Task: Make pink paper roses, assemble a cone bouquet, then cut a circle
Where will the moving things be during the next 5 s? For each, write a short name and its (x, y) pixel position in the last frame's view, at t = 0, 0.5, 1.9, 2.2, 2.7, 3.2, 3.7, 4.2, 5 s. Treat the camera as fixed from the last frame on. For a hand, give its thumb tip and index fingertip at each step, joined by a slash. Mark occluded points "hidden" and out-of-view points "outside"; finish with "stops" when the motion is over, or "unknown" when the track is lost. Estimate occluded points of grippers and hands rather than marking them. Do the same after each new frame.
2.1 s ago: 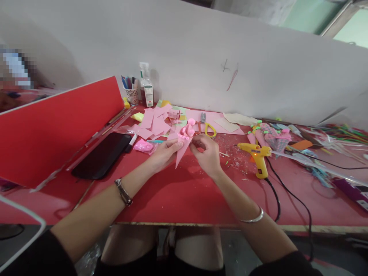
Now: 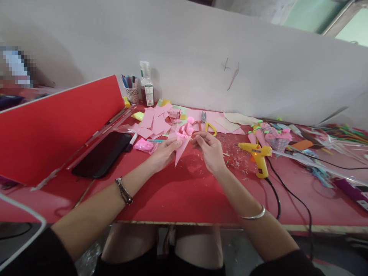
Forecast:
left hand: (185, 142)/(187, 144) (186, 141)/(187, 143) (191, 150)/(187, 152) (191, 148)/(189, 149) (191, 148)/(189, 150) (192, 149)/(190, 151) (193, 150)/(191, 152) (188, 147)/(188, 149) (184, 141)/(179, 147)
right hand: (196, 136)/(195, 137) (199, 135)/(193, 131) (195, 139)/(193, 137) (195, 139)/(193, 138) (193, 140)/(189, 141) (195, 139)/(192, 140) (193, 141)/(192, 139) (192, 142)/(187, 139) (194, 139)/(187, 138)

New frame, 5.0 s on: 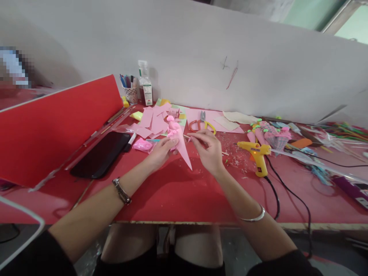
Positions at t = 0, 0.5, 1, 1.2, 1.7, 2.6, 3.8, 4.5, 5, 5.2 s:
left hand: (182, 140)/(178, 146) (182, 142)/(183, 143) (185, 143)/(175, 152) (184, 142)/(176, 149) (183, 143)/(184, 148) (179, 146)/(182, 148) (182, 147)/(182, 150) (182, 147)/(186, 151) (182, 148)/(186, 151) (181, 147)/(183, 150)
right hand: (192, 138)/(186, 137) (191, 139)/(188, 137) (191, 141)/(182, 140) (192, 142)/(185, 135) (194, 137)/(192, 135) (196, 136)/(194, 133) (189, 141)/(187, 142) (190, 141)/(186, 140) (194, 138)/(192, 138) (196, 137)/(192, 136)

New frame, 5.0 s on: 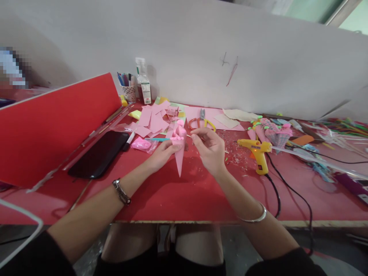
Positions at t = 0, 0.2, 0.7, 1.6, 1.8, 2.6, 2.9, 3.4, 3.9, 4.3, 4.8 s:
left hand: (181, 146)/(185, 150) (180, 145)/(182, 148) (178, 142)/(181, 147) (182, 146)/(181, 148) (181, 146)/(182, 147) (182, 145)/(176, 152) (184, 145)/(178, 151) (183, 147)/(180, 152) (185, 150)/(180, 153) (184, 149)/(181, 152) (176, 138)/(179, 141)
right hand: (193, 137)/(191, 136) (195, 135)/(191, 134) (199, 150)/(198, 145) (254, 179)/(245, 178) (260, 178)/(249, 178) (214, 151)/(209, 152) (186, 136)/(182, 134) (182, 138)/(178, 136) (182, 138)/(178, 137) (186, 139)/(176, 136) (178, 146)/(175, 142)

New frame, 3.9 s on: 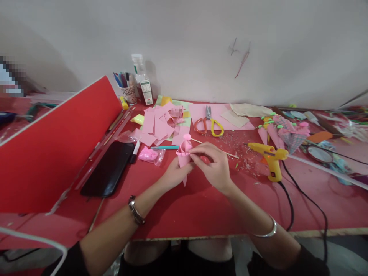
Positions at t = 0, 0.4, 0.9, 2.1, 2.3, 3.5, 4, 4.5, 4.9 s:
left hand: (195, 164)/(189, 167) (194, 164)/(190, 166) (185, 153)/(188, 154) (194, 164)/(192, 169) (194, 165)/(191, 170) (193, 167)/(189, 169) (191, 166)/(190, 167) (188, 161)/(193, 148) (190, 162)/(197, 151)
right hand: (192, 154)/(188, 154) (196, 156)/(186, 155) (187, 162)/(184, 158) (199, 152)/(197, 151) (199, 153)/(195, 154) (196, 156)/(194, 157) (199, 154)/(197, 155) (188, 160)/(185, 160) (189, 161)/(183, 161)

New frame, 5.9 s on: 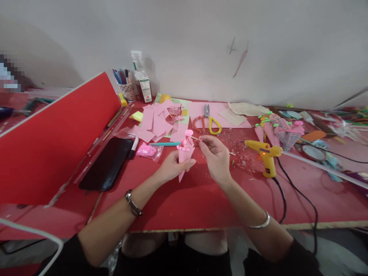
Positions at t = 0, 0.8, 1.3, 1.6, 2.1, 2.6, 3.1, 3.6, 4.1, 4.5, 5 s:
left hand: (195, 160)/(186, 168) (194, 157)/(186, 161) (197, 159)/(196, 158) (197, 160)/(194, 162) (195, 159)/(196, 160) (191, 155)/(185, 160) (180, 148)/(183, 148) (185, 154)/(191, 151) (184, 154)/(191, 151) (187, 156)/(189, 151) (187, 156)/(188, 155)
right hand: (199, 144)/(200, 141) (200, 144)/(196, 141) (191, 150)/(188, 151) (190, 150)/(185, 151) (190, 149)/(188, 151) (197, 148)/(192, 149) (186, 154)/(182, 148) (186, 155)/(180, 154) (186, 153)/(184, 154) (195, 145)/(197, 145) (202, 141)/(201, 140)

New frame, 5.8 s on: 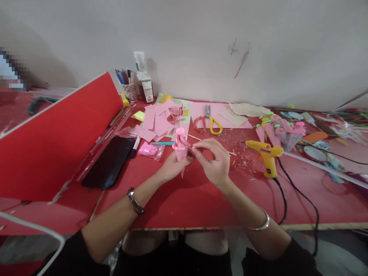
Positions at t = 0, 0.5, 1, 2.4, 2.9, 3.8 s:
small lump of pink clay: hidden hidden hidden hidden (191, 151) (190, 165)
left hand: (192, 159)/(194, 157) (194, 161)/(195, 162) (195, 161)/(197, 160) (188, 152)/(187, 147) (193, 150)/(191, 148) (193, 160)/(190, 166)
right hand: (195, 149)/(193, 150) (192, 150)/(188, 152) (193, 151)/(188, 150) (189, 151)/(186, 154) (195, 146)/(191, 148) (207, 140)/(199, 147)

